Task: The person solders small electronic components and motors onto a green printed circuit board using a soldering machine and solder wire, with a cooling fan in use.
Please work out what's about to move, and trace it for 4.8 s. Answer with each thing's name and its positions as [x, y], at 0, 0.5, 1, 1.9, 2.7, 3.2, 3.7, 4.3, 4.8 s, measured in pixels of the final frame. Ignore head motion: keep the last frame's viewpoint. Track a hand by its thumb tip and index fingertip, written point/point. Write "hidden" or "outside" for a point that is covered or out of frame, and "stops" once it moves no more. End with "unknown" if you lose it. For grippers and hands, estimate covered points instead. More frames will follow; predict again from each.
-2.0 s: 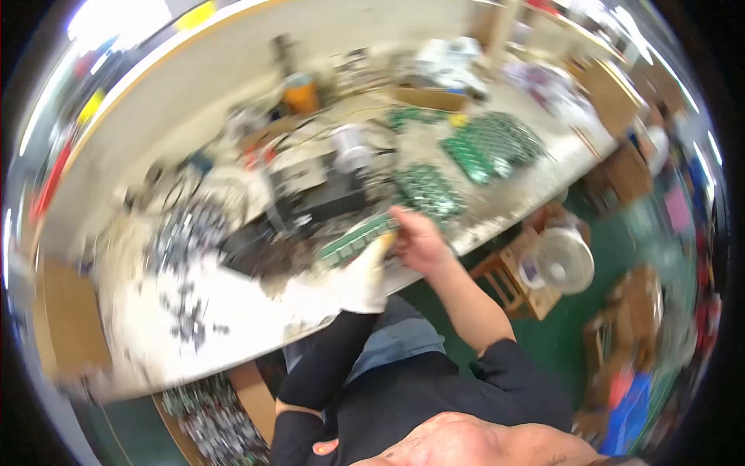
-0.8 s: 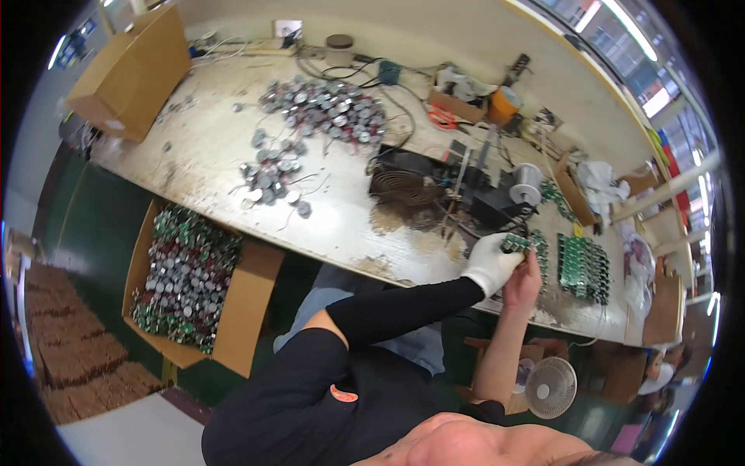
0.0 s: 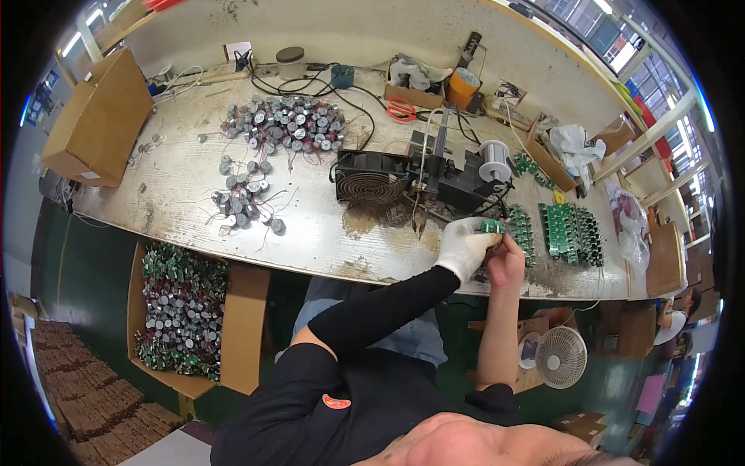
green circuit board strip: [492, 227] [496, 232] [486, 245] [133, 333] hidden hidden hidden hidden hidden
green circuit board strip: hidden hidden hidden hidden [551, 232] hidden hidden [532, 238] [502, 258]
small round silver motor with wires: hidden hidden hidden hidden hidden hidden [190, 174] [206, 200] [225, 226]
left hand: [498, 233]/[498, 226] [500, 239]/[499, 230] [490, 254]/[493, 243] [143, 326]/[144, 328] [231, 228]/[215, 222] [232, 188]/[222, 192] [204, 180]/[196, 174] [310, 231]/[307, 226] [295, 205]/[278, 189]
right hand: [503, 231]/[499, 220] [508, 237]/[506, 223] [480, 273]/[512, 245] [530, 230]/[546, 224] [555, 240]/[558, 238] [553, 249]/[557, 243] [527, 246]/[533, 233] [534, 241]/[533, 239] [499, 258]/[504, 246]

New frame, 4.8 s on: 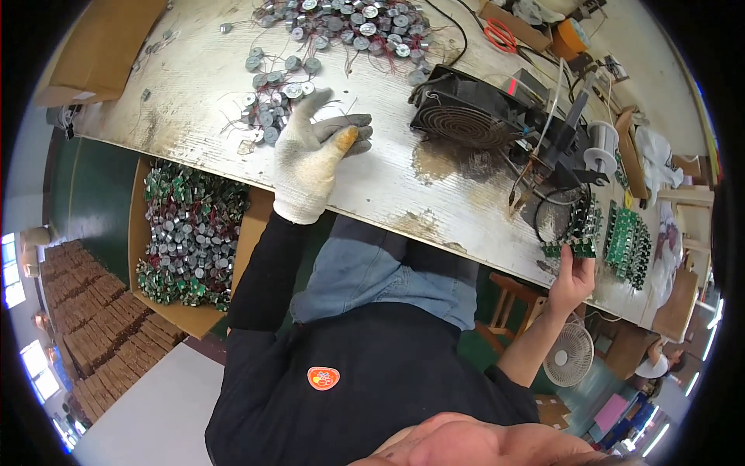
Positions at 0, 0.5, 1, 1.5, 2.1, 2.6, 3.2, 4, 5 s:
green circuit board strip: [569, 249] [535, 266] [512, 247] [530, 246] [486, 260] [482, 251] [482, 250] [483, 251] [496, 237]
small round silver motor with wires: [246, 147] [382, 167] hidden hidden hidden hidden hidden hidden [445, 199]
left hand: [355, 127]/[328, 97] [425, 192]/[428, 179] [462, 214]/[457, 209] [470, 206]/[462, 211] [477, 217]/[469, 220] [484, 215]/[479, 219] [482, 210]/[478, 213] [487, 217]/[480, 222] [349, 159]/[324, 142]
right hand: [566, 249]/[575, 238] [537, 262]/[558, 240] [513, 246]/[537, 228] [527, 279]/[522, 263] [493, 255]/[498, 239] [487, 245]/[492, 234] [488, 244]/[493, 234] [487, 246]/[494, 234] [499, 237]/[511, 215]

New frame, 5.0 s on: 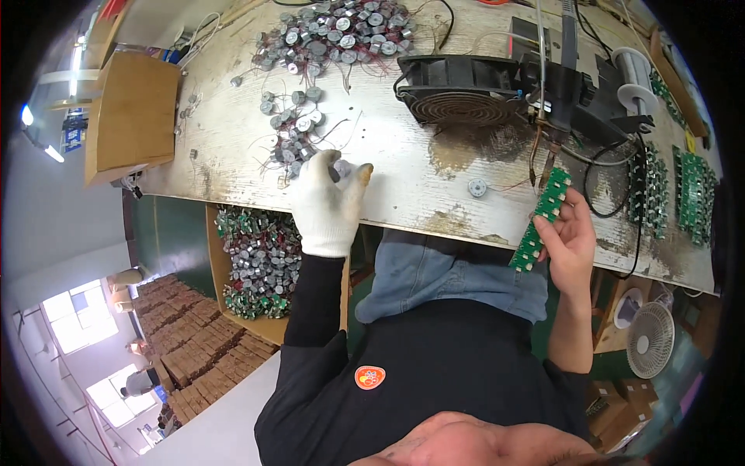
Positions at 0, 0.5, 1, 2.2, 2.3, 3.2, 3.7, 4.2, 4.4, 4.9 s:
green circuit board strip: [541, 218] [541, 218] [535, 216] [528, 225] stops
small round silver motor with wires: [342, 170] [370, 178] hidden hidden hidden hidden hidden hidden hidden hidden
left hand: [369, 170]/[342, 160] [363, 162]/[354, 159] [476, 196]/[479, 188] [514, 193]/[508, 202] [514, 193]/[508, 203] [508, 195]/[506, 194] [510, 206]/[508, 200] [513, 201]/[511, 201] stops
right hand: [542, 219]/[555, 189] [538, 222]/[551, 185] [535, 229]/[549, 187] [527, 240]/[539, 196] stops

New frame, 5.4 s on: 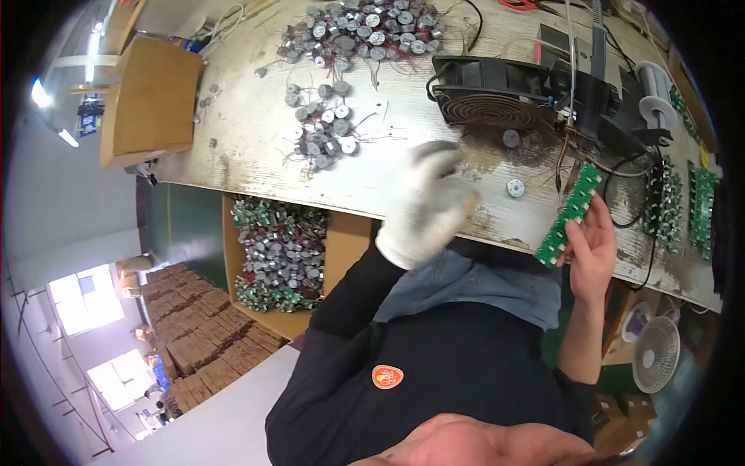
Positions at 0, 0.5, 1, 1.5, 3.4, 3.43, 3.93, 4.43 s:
green circuit board strip: [569, 214] [557, 211] [557, 212] [556, 212] [550, 214] stops
small round silver motor with wires: [348, 146] [368, 132] [383, 133] hidden hidden hidden hidden hidden
left hand: [470, 197]/[460, 156] [375, 141]/[363, 127] [379, 143]/[378, 126] [358, 131]/[357, 124] [524, 204]/[523, 207] [524, 204]/[523, 207] [523, 203]/[522, 210] [530, 202]/[526, 207]
right hand: [566, 225]/[582, 189] [551, 227]/[570, 184] [551, 228]/[572, 185] [549, 228]/[569, 185] [539, 240]/[566, 184] stops

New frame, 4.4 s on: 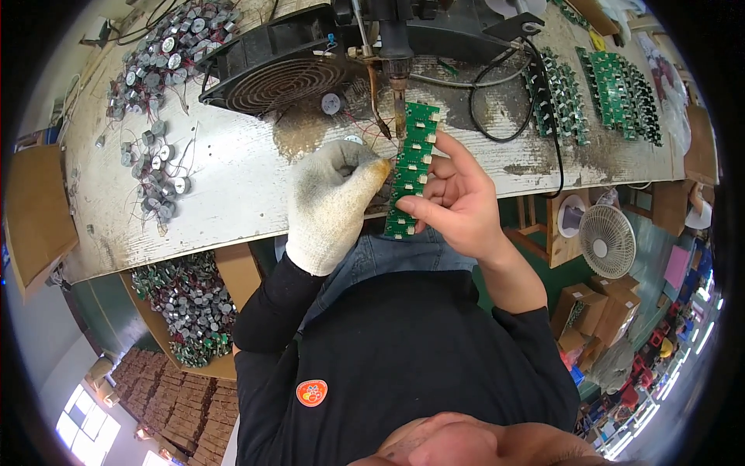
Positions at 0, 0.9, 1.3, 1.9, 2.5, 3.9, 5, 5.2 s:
green circuit board strip: [412, 170] [411, 168] [440, 142] [429, 143] [427, 143] [416, 152] stops
small round silver motor with wires: [347, 152] [347, 152] [347, 152] [347, 152] [347, 152] [347, 152] [361, 129] [360, 127]
left hand: [380, 163]/[381, 169] [374, 172]/[363, 163] [284, 186]/[264, 169] [186, 179]/[167, 175] [141, 206]/[152, 190] [369, 171]/[365, 169] [380, 162]/[380, 167] [380, 162]/[381, 169]
right hand: [408, 205]/[425, 130] [406, 202]/[423, 129] [434, 168]/[452, 109] [425, 172]/[442, 108] [420, 178]/[439, 109] [412, 198]/[435, 118] [409, 196]/[434, 113] unknown

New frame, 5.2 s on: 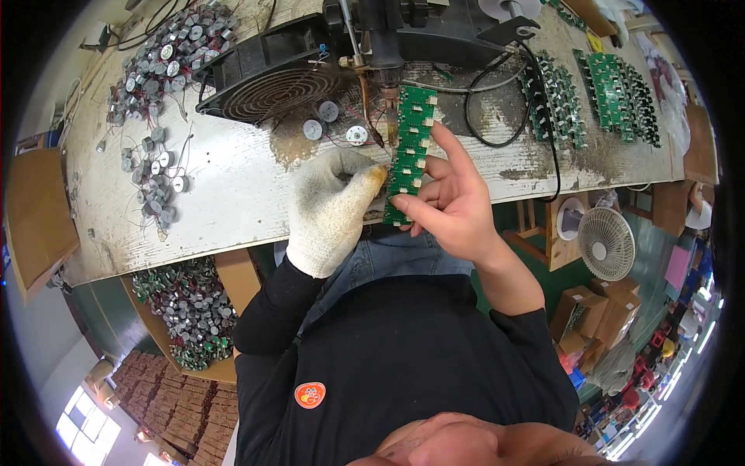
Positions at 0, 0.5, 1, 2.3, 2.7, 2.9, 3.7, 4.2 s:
green circuit board strip: [410, 153] [412, 153] hidden hidden [436, 145] [430, 140] stops
left hand: [375, 169]/[377, 176] [374, 166]/[377, 173] [374, 167]/[376, 176] [371, 161]/[377, 168] [370, 182]/[355, 147] [278, 188]/[251, 166] [177, 194]/[173, 186] [164, 208]/[154, 190]

